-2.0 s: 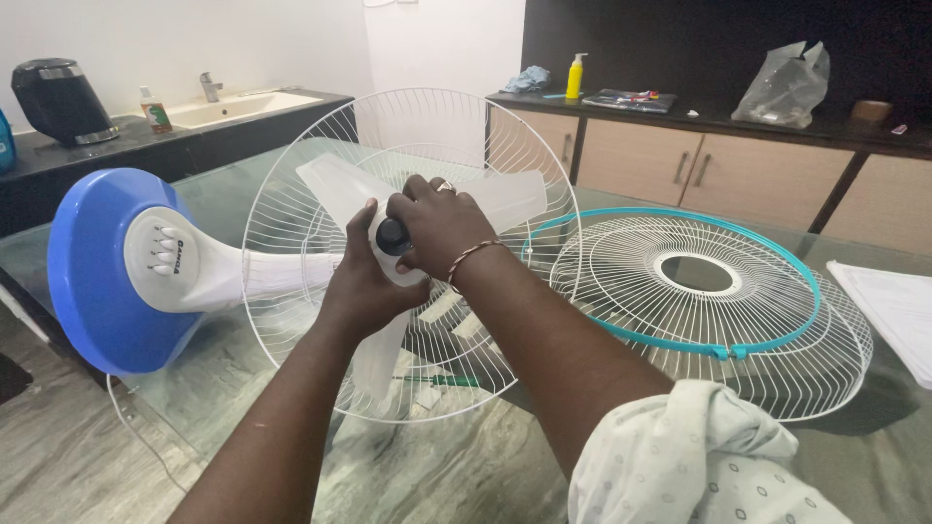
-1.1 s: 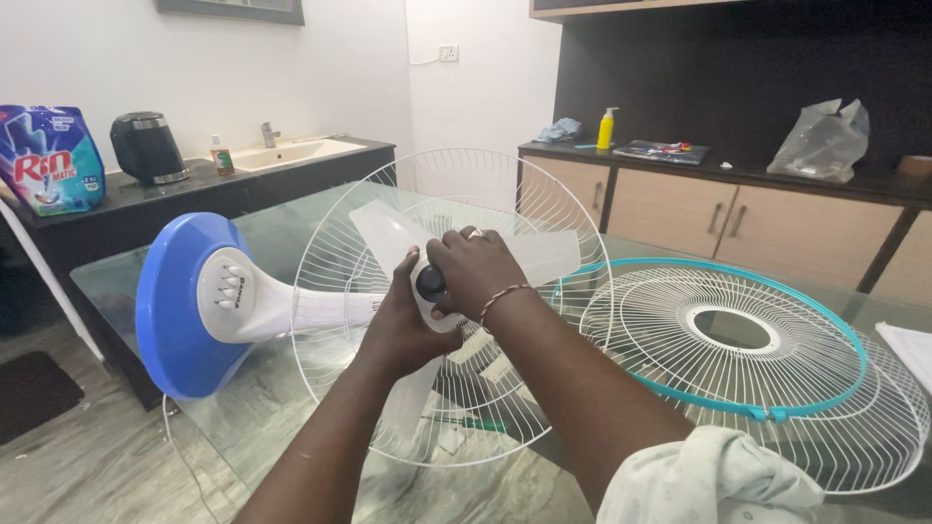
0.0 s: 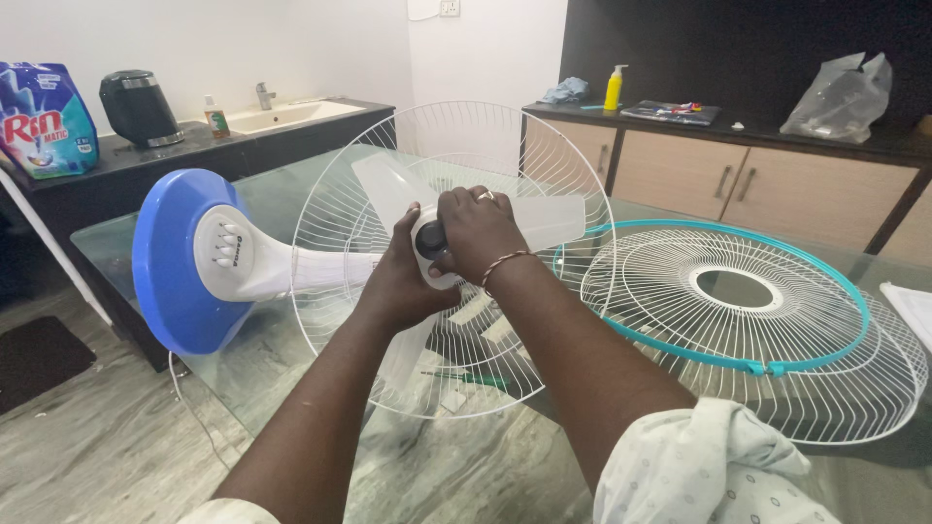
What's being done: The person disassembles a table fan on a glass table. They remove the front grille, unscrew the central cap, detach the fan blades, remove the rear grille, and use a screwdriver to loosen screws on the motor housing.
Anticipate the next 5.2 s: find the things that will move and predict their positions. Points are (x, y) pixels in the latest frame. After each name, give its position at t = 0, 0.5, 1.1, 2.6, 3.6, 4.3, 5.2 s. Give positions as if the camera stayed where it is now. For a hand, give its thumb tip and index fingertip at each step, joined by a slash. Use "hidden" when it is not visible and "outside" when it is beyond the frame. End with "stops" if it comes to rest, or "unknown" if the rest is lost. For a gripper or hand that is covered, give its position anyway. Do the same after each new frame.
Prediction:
right hand: (437, 275)/(448, 216) (435, 273)/(446, 211) (433, 278)/(437, 220) (433, 275)/(443, 215) (434, 274)/(444, 215) (430, 272)/(444, 215) (427, 243)/(434, 223)

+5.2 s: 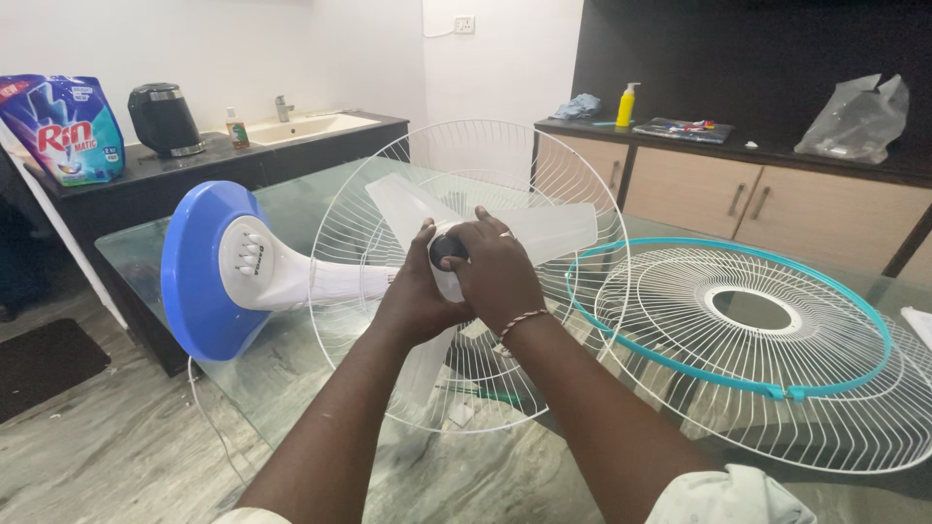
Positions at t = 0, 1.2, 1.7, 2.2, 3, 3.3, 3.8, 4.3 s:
black round fan cap: (447, 252) (448, 251) (446, 250) (446, 251) (442, 248) (437, 244) (453, 267) (520, 395)
right hand: (447, 261)/(455, 241) (448, 285)/(457, 232) (447, 280)/(470, 237) (445, 275)/(451, 239) (446, 258)/(448, 236) (448, 263)/(435, 229) (451, 278)/(463, 249) (514, 407)/(531, 375)

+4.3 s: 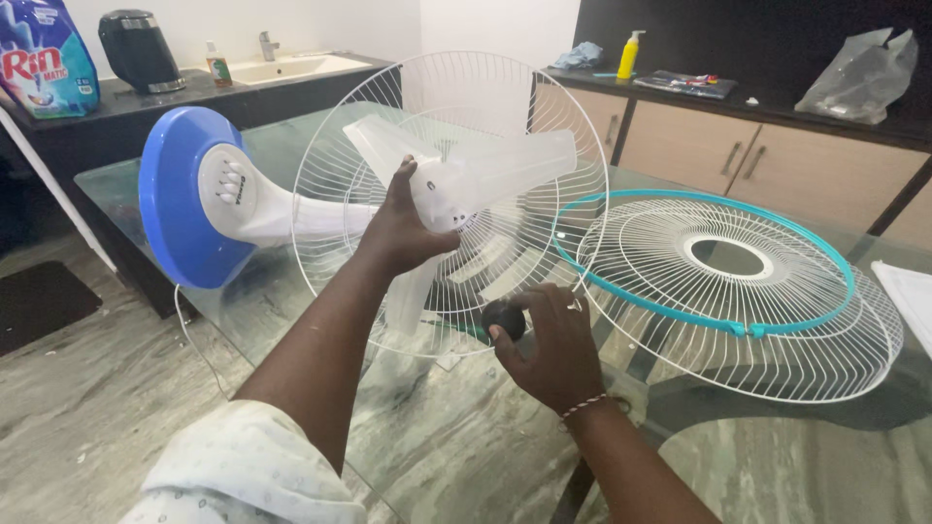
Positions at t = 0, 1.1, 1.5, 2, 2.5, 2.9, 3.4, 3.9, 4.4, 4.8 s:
black round fan cap: (502, 320) (492, 366) (488, 367) (495, 363) stops
left hand: (456, 243)/(404, 160) (449, 240)/(398, 157) (450, 238)/(398, 158) (457, 242)/(403, 162) (464, 239)/(407, 162) (472, 229)/(412, 172) (465, 219)/(449, 144) (460, 210)/(435, 158) (453, 203)/(446, 152) (446, 213)/(432, 155)
right hand: (495, 329)/(513, 299) (481, 375)/(503, 356) (478, 361)/(503, 353) (489, 271)/(489, 225) (454, 273)/(473, 204) (458, 279)/(476, 207) (459, 286)/(467, 206) (465, 287)/(467, 204) (467, 287)/(473, 216) (465, 287)/(472, 206)

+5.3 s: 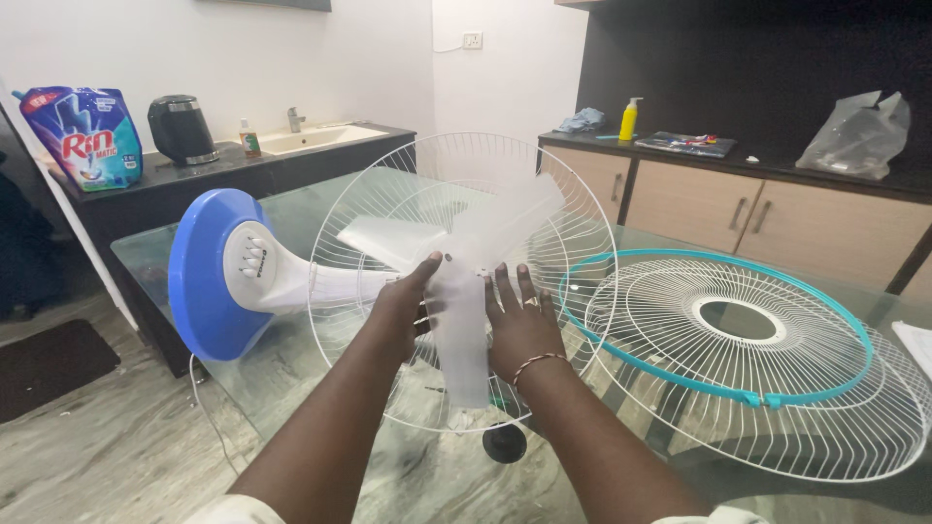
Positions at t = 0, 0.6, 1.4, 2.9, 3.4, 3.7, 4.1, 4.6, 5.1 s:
translucent three-blade fan propeller: (456, 262) (451, 262) (452, 254) (421, 236) (528, 243) (638, 257) (753, 318) (728, 350) (725, 335)
left hand: (435, 259)/(437, 275) (439, 254)/(440, 260) (438, 255)/(436, 259) (396, 255)/(410, 243) (515, 258)/(520, 255) (641, 286)/(628, 279) (748, 366)/(721, 343) (714, 374)/(698, 359) (708, 368)/(704, 345)
right hand: (490, 337)/(482, 270) (486, 344)/(480, 285) (486, 327)/(482, 289) (446, 245)/(463, 225) (558, 234)/(559, 222) (691, 259)/(687, 249) (819, 324)/(806, 325) (788, 350)/(775, 350) (774, 372)/(802, 361)

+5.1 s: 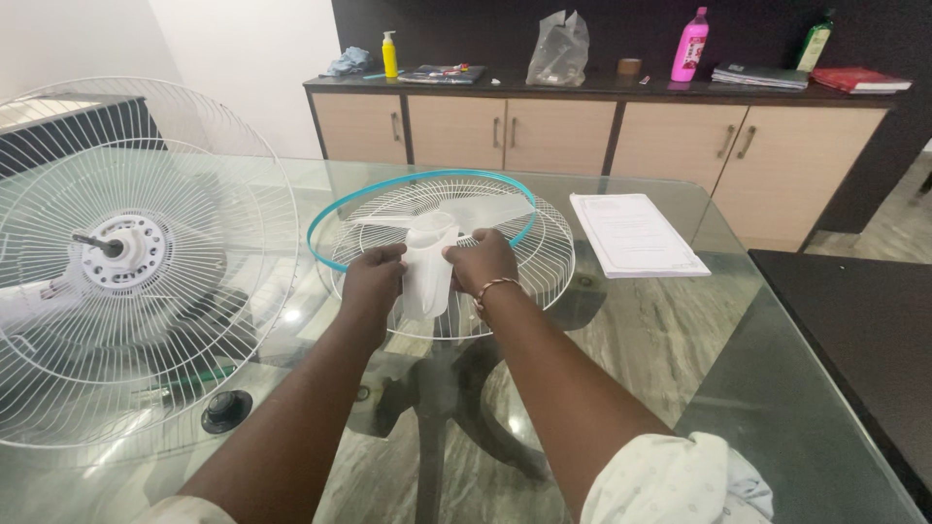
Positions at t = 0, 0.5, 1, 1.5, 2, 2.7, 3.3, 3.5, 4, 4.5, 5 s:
white plastic grille lock nut: (119, 249) (119, 249) (119, 249) (119, 249) (119, 249) (119, 260) (103, 261) (102, 257) (111, 251) stops
left hand: (405, 264)/(406, 246) (441, 281)/(422, 255) (372, 255)/(360, 216) (165, 314)/(118, 276) (161, 380)/(122, 336) (68, 236)/(76, 228) (71, 270)/(82, 251) (79, 275)/(79, 251) (82, 291)/(63, 254) (67, 244)/(85, 234) (82, 254)/(92, 236)
right hand: (446, 250)/(471, 236) (453, 233)/(466, 227) (352, 200)/(348, 174) (159, 305)/(135, 260) (126, 295)/(92, 245) (94, 256)/(87, 237) (86, 258)/(83, 244) (99, 280)/(86, 231) (110, 280)/(107, 232) (101, 272)/(103, 232) (104, 271)/(105, 233)

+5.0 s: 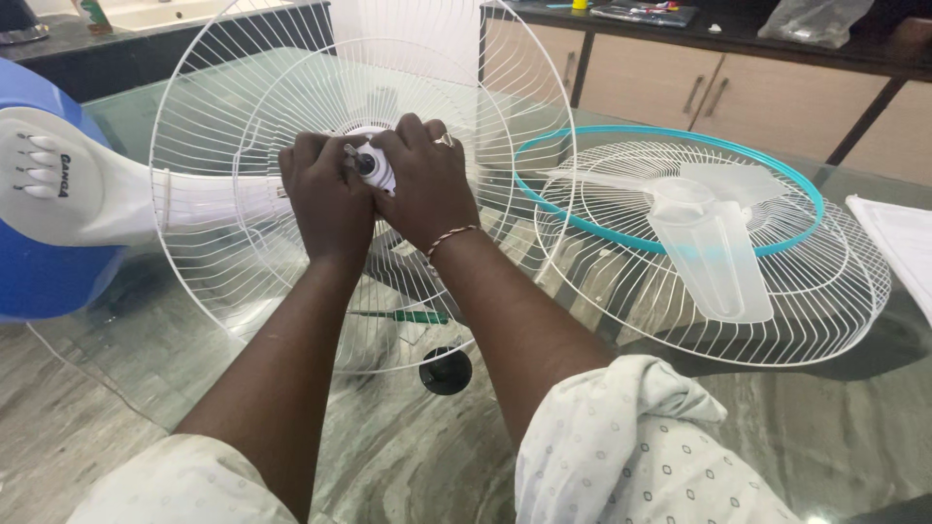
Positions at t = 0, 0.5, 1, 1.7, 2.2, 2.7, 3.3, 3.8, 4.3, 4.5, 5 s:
white plastic grille lock nut: (367, 164) (368, 166) (367, 162) (373, 166) (374, 169) (376, 170) (378, 168) (381, 169) stops
left hand: (350, 166)/(362, 149) (348, 167)/(358, 151) (338, 165)/(344, 155) (355, 172)/(365, 141) (338, 174)/(352, 165) (342, 183)/(354, 150) (352, 192)/(361, 142) (385, 192)/(349, 143) (370, 197)/(356, 149) (367, 195)/(356, 151) (364, 194)/(357, 171)
right hand: (366, 189)/(377, 148) (377, 189)/(374, 139) (394, 185)/(371, 141) (370, 193)/(381, 143) (364, 188)/(383, 146) (358, 189)/(379, 147) (367, 195)/(371, 147) (375, 195)/(372, 156) (381, 196)/(406, 147) (385, 192)/(399, 144) (406, 182)/(400, 140)

